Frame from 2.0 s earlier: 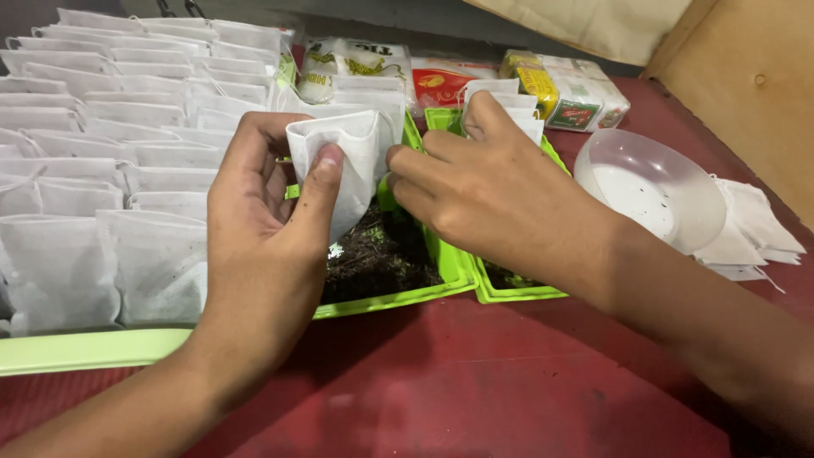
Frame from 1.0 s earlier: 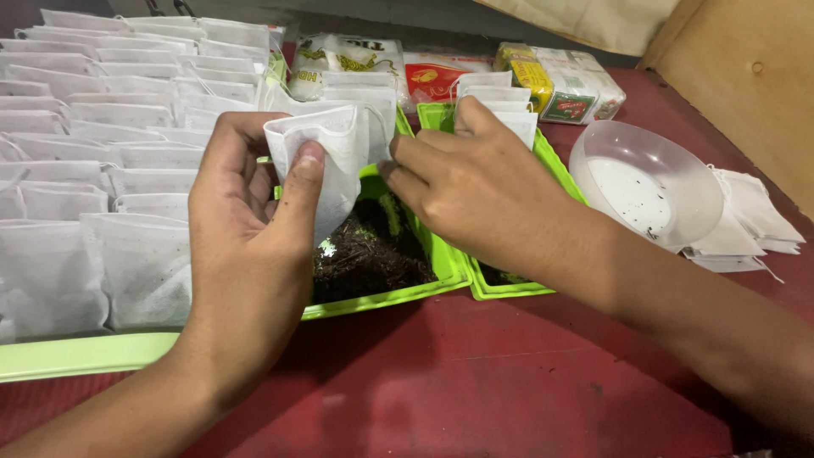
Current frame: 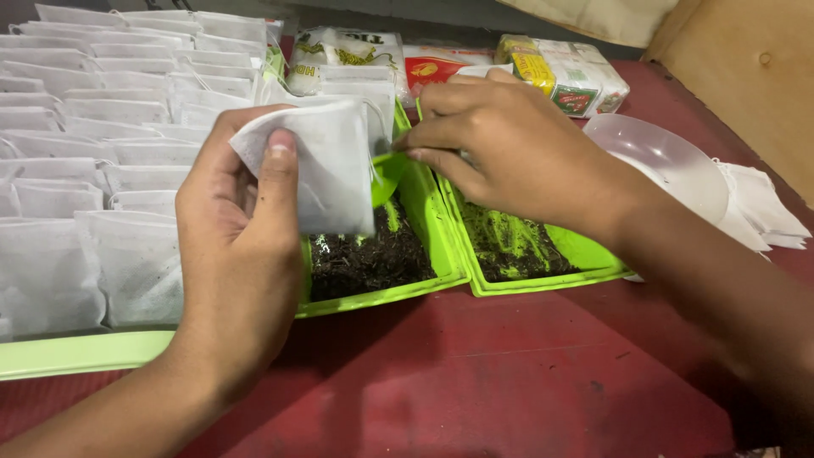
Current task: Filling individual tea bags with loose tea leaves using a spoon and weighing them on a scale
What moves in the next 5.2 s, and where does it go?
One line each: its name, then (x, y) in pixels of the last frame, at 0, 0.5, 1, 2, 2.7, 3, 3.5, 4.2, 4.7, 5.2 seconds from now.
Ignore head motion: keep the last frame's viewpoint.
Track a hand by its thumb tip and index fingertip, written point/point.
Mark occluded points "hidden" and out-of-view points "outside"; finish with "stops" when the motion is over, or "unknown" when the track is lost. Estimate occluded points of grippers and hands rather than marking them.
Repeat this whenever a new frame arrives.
white drawstring tea bag: (320, 168) (341, 169) (346, 178) (368, 211) (397, 213) (393, 212) (384, 203) (396, 206) (367, 179) (352, 194)
green plastic spoon: (389, 170) (383, 208) (404, 205) (460, 124) (465, 103) (451, 107) (435, 104) (444, 180) (498, 135) (471, 146)
left hand: (287, 137)/(307, 136) (316, 142)/(323, 131) (311, 142)/(336, 120) (350, 166)/(354, 167) (392, 198)/(380, 189) (381, 187)/(381, 186) (364, 174)/(379, 173) (402, 209)/(403, 171) (364, 154)/(358, 147) (322, 177)/(335, 158)
right hand: (417, 160)/(400, 153) (404, 193)/(389, 186) (424, 184)/(414, 186) (488, 89)/(474, 103) (493, 54)/(484, 71) (483, 65)/(472, 81) (470, 63)/(457, 78) (486, 188)/(483, 176) (546, 164)/(533, 125) (531, 179)/(502, 138)

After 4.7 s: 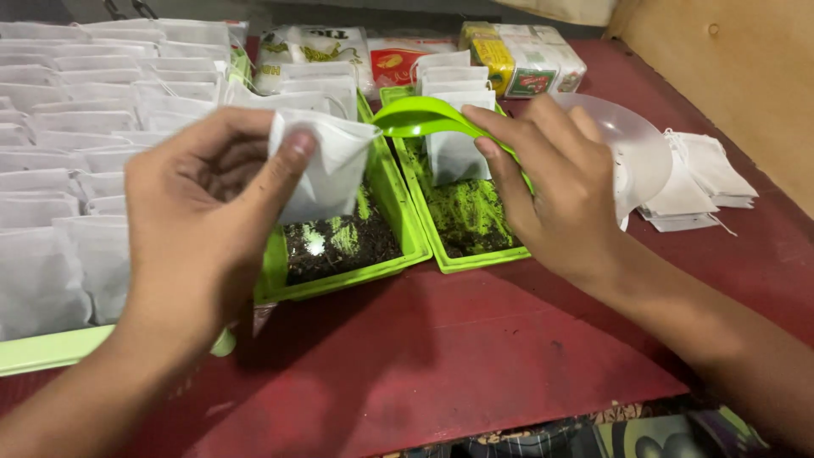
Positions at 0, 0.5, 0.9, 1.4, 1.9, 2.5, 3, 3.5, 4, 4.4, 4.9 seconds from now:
white drawstring tea bag: (320, 165) (312, 182) (289, 182) (284, 158) (276, 169) (281, 170) (280, 173) (277, 177) (296, 194) (319, 216) (323, 225)
green plastic spoon: (439, 117) (419, 129) (412, 143) (384, 184) (354, 165) (355, 189) (375, 222) (364, 224) (407, 159) (430, 138) (430, 116)
left hand: (314, 142)/(309, 137) (282, 167)/(294, 149) (275, 153)/(248, 136) (252, 117)/(264, 105) (251, 121)/(253, 109) (253, 127)/(260, 112) (253, 129)/(261, 117) (253, 130)/(263, 116) (281, 150)/(297, 136) (316, 176)/(322, 173) (347, 213)/(305, 179)
right hand: (484, 140)/(468, 106) (477, 156)/(446, 120) (466, 159)/(437, 134) (440, 191)/(411, 175) (388, 178)/(378, 163) (418, 169)/(389, 171) (387, 189)/(394, 191) (378, 183)/(385, 194) (438, 116)/(434, 136) (465, 100)/(460, 118) (477, 72)/(465, 91)

